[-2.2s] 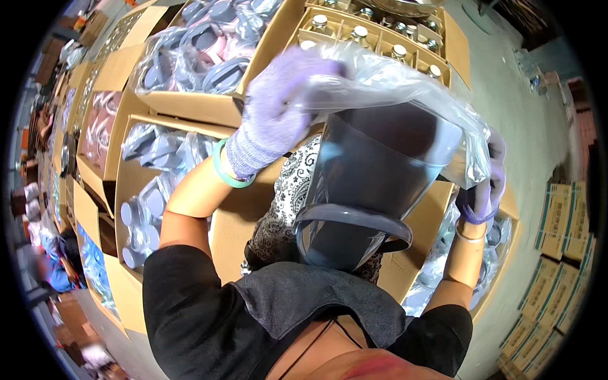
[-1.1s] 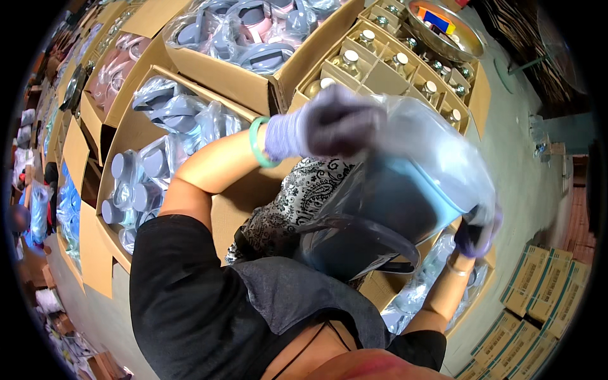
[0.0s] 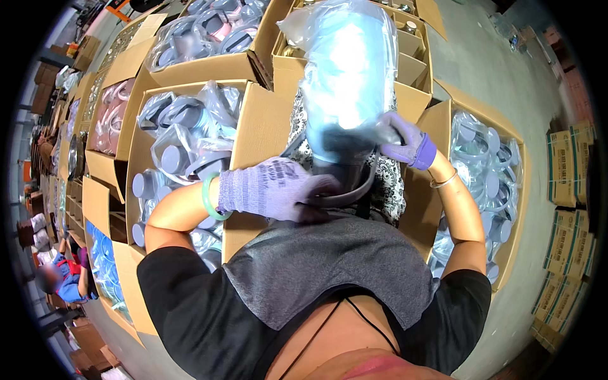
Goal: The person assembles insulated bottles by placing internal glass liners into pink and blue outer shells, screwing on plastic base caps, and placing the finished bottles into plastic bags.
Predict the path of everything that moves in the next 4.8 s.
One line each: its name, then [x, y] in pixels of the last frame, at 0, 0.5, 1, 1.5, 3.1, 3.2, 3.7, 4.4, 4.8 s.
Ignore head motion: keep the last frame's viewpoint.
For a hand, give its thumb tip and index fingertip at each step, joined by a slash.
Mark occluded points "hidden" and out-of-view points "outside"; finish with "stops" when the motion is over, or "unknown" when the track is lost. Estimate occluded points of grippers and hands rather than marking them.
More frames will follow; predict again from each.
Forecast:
blue insulated flask with grey handle: [344, 104] [316, 92] [258, 51] [310, 5] [361, 14] [351, 7] [166, 13] [176, 52] [176, 52]
clear plastic bag: [344, 66] [328, 42] [316, 64] [331, 19] [365, 14] [357, 5] [165, 5] [172, 46] hidden
pink insulated flask shell with grey handle: hidden hidden hidden hidden [163, 38] [144, 36] [83, 123] [89, 126] [165, 7]
clear plastic bag: hidden hidden hidden hidden [162, 47] [147, 50] [91, 141] [103, 136] [189, 14]
left hand: [316, 201]/[329, 180] [202, 78]/[215, 97] [114, 63]/[137, 57] outside [138, 32]/[133, 29] [99, 33]/[92, 32] [27, 154]/[27, 155] [29, 160]/[32, 154] unknown
right hand: [384, 141]/[380, 125] [367, 67]/[375, 47] [333, 50]/[327, 59] [362, 51]/[368, 21] [392, 17]/[393, 10] [394, 4]/outside outside [189, 59]/[183, 46] [236, 59]/[230, 40]

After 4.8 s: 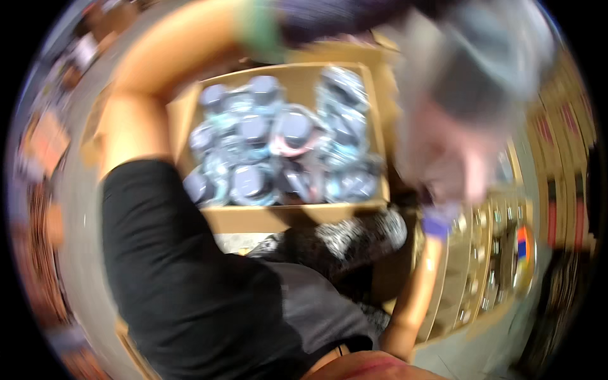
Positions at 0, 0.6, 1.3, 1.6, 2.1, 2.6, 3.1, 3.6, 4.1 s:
pink insulated flask shell with grey handle: [461, 119] [450, 279] [407, 331] [385, 304] [409, 360] [437, 331] [443, 327] [433, 324] [433, 323]
clear plastic bag: [451, 128] [403, 271] [382, 332] [400, 311] [421, 284] stops
grey plastic base cap: hidden hidden [440, 276] [457, 260] [450, 342] [470, 318] [471, 308] [467, 306] [477, 278]
right hand: [405, 187]/[426, 167] [401, 318]/[408, 308] [360, 368]/[385, 357] [357, 336]/[377, 333] [451, 356]/[459, 346] [460, 344]/[482, 327] [479, 333]/[489, 308] [476, 319]/[481, 296] [475, 295]/[475, 288]

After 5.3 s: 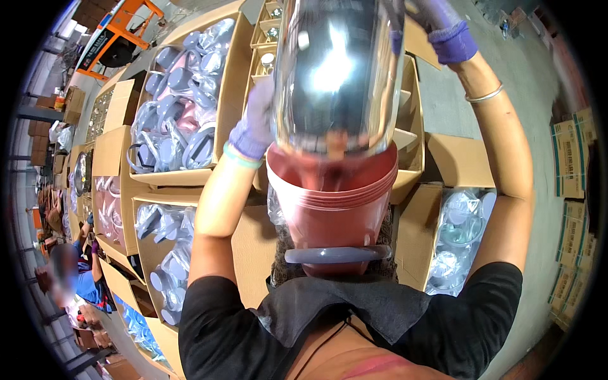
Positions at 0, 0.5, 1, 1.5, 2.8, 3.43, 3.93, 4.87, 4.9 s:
grey plastic base cap: hidden [321, 114] [311, 110] [303, 67] [322, 82] [317, 145] [310, 143] [316, 146] [324, 141]
silvered glass liner: [336, 76] [324, 163] [314, 162] [324, 162] [324, 162] hidden hidden hidden hidden
left hand: [271, 77]/[326, 54] [273, 106]/[307, 89] [300, 111]/[288, 108] [284, 81]/[284, 51] [277, 110]/[272, 57] [262, 136]/[285, 125] [247, 116]/[275, 108] [267, 119]/[286, 103] [265, 115]/[285, 98]
right hand: [403, 0]/outside [365, 171]/[329, 135] [340, 156]/[337, 140] [328, 95]/[314, 52] [367, 64]/[349, 42] [388, 134]/[340, 105] [356, 145]/[323, 99] [355, 170]/[324, 129] [360, 154]/[333, 116]

